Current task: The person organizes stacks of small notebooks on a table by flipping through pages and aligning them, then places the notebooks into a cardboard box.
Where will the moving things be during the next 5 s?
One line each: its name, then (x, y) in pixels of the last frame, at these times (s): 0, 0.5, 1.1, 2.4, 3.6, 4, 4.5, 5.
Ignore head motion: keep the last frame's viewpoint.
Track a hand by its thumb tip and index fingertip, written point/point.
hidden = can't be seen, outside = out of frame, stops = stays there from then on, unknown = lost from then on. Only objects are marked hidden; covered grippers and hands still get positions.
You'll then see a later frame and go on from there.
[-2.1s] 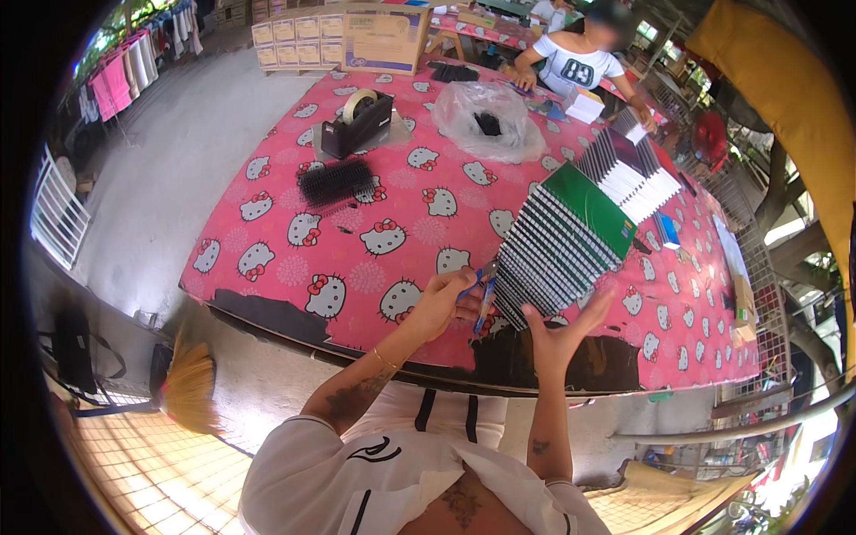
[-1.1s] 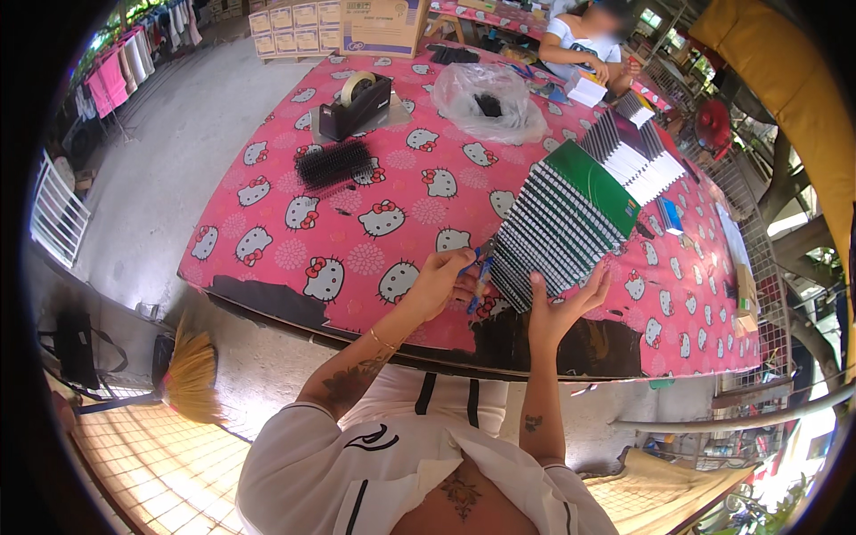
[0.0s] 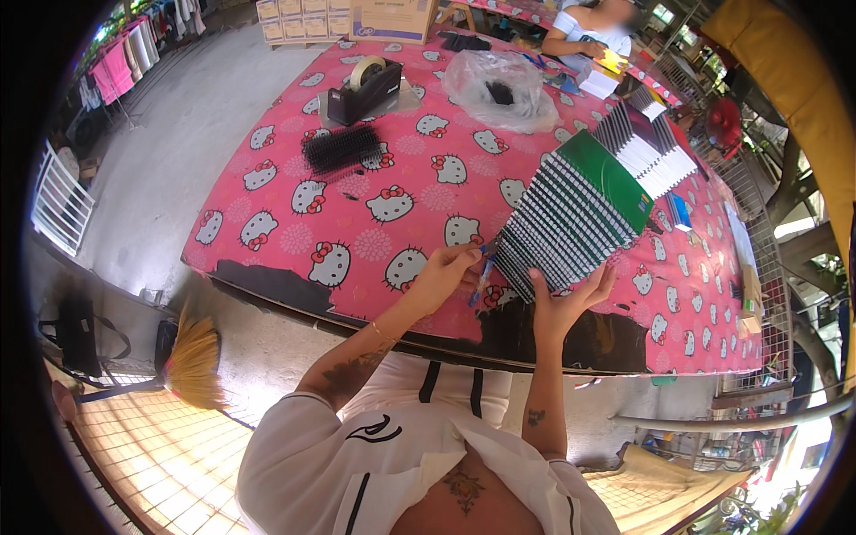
left hand: (477, 251)/(487, 254) (474, 252)/(486, 257) (476, 253)/(477, 252) (466, 254)/(475, 265) (468, 258)/(466, 251) (463, 255)/(466, 265) stops

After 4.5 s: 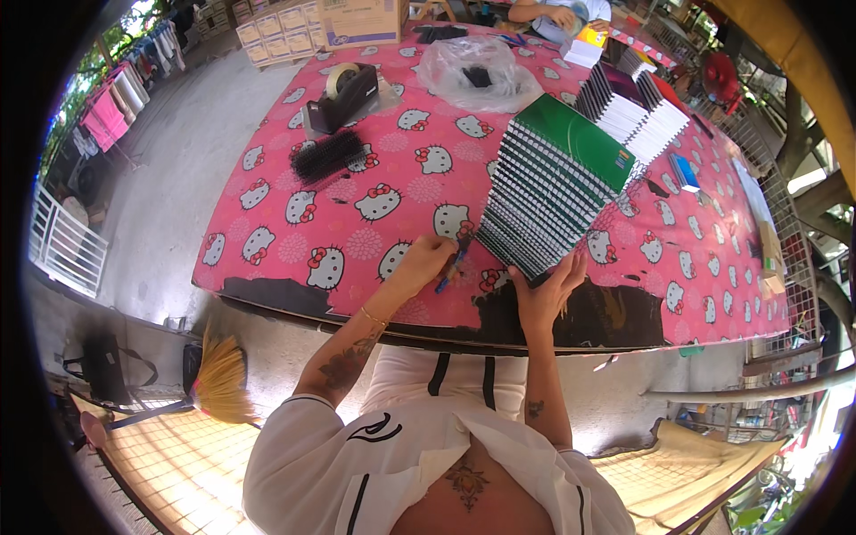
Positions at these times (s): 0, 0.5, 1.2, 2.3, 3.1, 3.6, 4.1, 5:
blue-handled pliers: (457, 254) (463, 254) (460, 255) (468, 239) (377, 226) (377, 226) (377, 226) (384, 232)
left hand: (454, 244)/(456, 254) (460, 247)/(460, 253) (453, 239)/(458, 251) (465, 256)/(454, 251) (491, 210)/(512, 221) (466, 181)/(464, 172) (440, 212)/(421, 171) (390, 246)/(379, 218)
right hand: (513, 269)/(575, 246) (513, 271)/(575, 247) (515, 273)/(573, 245) (513, 274)/(572, 245) (582, 262)/(556, 255) (497, 251)/(501, 239) (583, 247)/(585, 227) (607, 120)/(602, 85)

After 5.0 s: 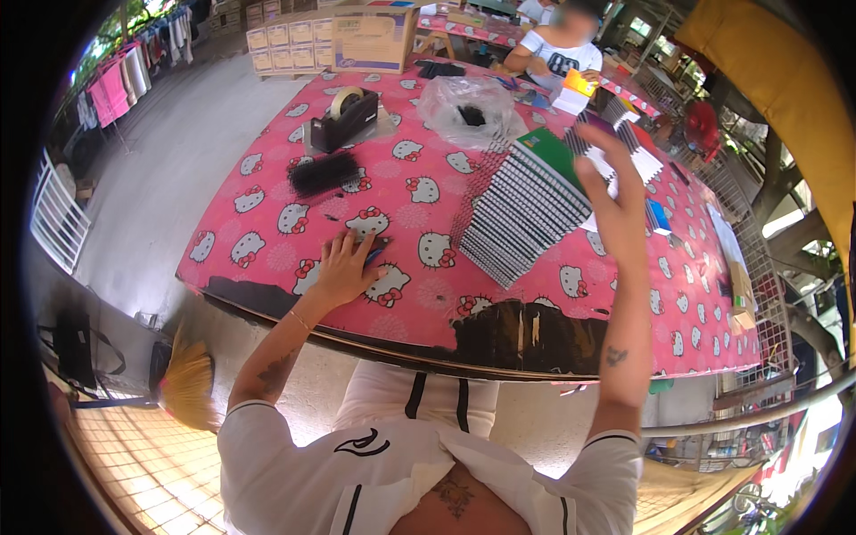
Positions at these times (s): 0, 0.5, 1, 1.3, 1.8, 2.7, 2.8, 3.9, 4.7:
blue-handled pliers: (374, 250) (493, 202) (500, 192) (505, 209) (495, 203) (497, 203) (497, 203) (492, 209) (489, 222)
left hand: (377, 265)/(370, 237) (493, 180)/(509, 189) (507, 166)/(516, 186) (511, 189)/(519, 205) (506, 183)/(516, 197) (500, 190)/(509, 206) (500, 189)/(508, 205) (497, 191)/(505, 207) (492, 204)/(500, 221)
right hand: (588, 162)/(586, 132) (503, 143)/(503, 139) (506, 139)/(508, 139) (502, 136)/(505, 132) (507, 146)/(507, 139) (493, 163)/(509, 153) (493, 164)/(509, 153) (489, 168)/(505, 153) (493, 174)/(499, 165)

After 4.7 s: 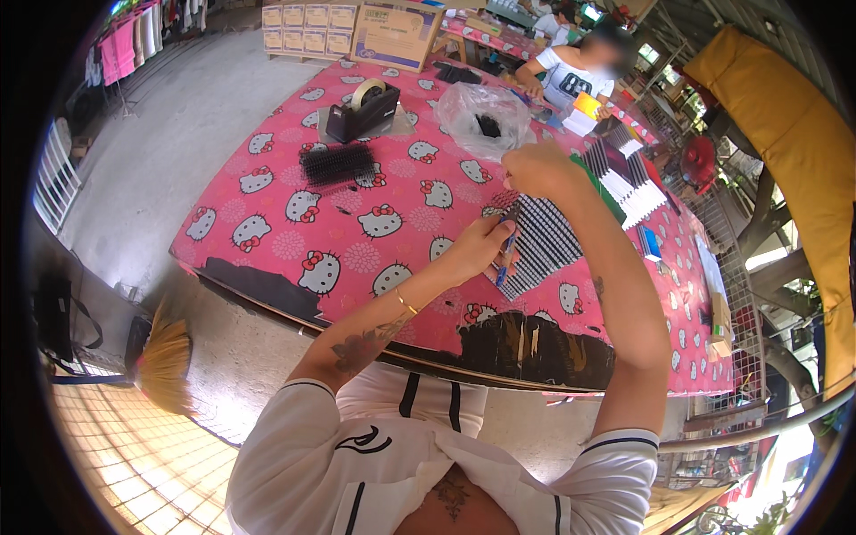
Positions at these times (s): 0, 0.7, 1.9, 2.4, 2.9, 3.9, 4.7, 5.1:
blue-handled pliers: (510, 237) (504, 239) (497, 242) (491, 244) (489, 254) (482, 261) (475, 271) (478, 271)
left hand: (510, 219)/(513, 235) (507, 218)/(511, 233) (504, 228)/(504, 238) (499, 233)/(499, 240) (495, 240)/(496, 249) (486, 245)/(487, 257) (485, 257)/(482, 270) (483, 256)/(482, 269)
right hand: (511, 188)/(516, 180) (508, 188)/(507, 187) (499, 190)/(498, 190) (499, 199)/(495, 197) (495, 203)/(491, 200) (483, 213)/(481, 208) (480, 222)/(479, 212) (479, 230)/(477, 220)

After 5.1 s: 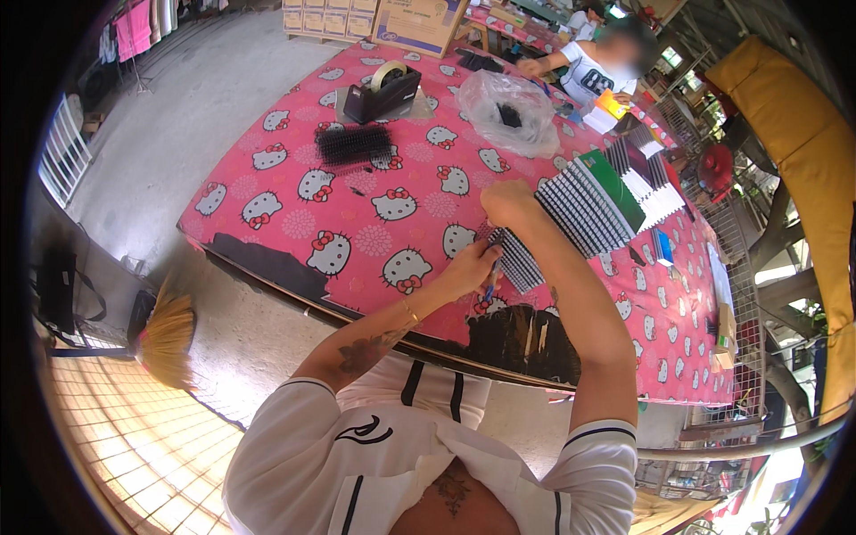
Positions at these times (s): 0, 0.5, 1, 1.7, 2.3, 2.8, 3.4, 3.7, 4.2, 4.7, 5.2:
blue-handled pliers: (492, 262) (492, 263) (491, 268) (490, 264) (482, 268) stops
left hand: (498, 247)/(496, 260) (497, 247)/(495, 260) (495, 250)/(495, 260) (493, 248)/(493, 258) (487, 248)/(488, 261) stops
right hand: (496, 220)/(494, 210) (496, 221)/(495, 210) (492, 216)/(492, 209) (490, 220)/(490, 214) (487, 216)/(485, 213) (484, 220)/(483, 217) (481, 229)/(480, 222) (480, 230)/(478, 224) stops

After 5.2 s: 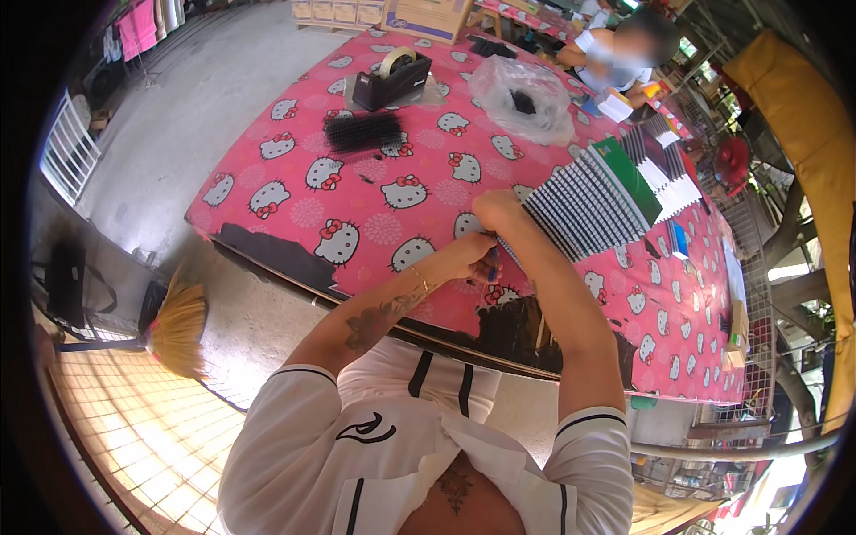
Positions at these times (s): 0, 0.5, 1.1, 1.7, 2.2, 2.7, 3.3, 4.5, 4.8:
blue-handled pliers: (491, 259) (413, 212) (401, 203) (401, 206) (487, 156) (536, 193) (551, 204) (547, 194) (542, 210)
left hand: (493, 237)/(497, 248) (429, 211)/(416, 197) (448, 133)/(472, 142) (425, 205)/(426, 183) (472, 146)/(481, 142) (526, 185)/(535, 181) (532, 182)/(543, 191) (535, 193)/(539, 184) (525, 188)/(536, 195)
right hand: (489, 223)/(486, 214) (452, 186)/(455, 180) (476, 217)/(485, 202) (446, 237)/(454, 220) (609, 176)/(617, 155) (593, 177)/(602, 173) (595, 177)/(601, 177) (585, 187)/(596, 173) (583, 193)/(595, 171)

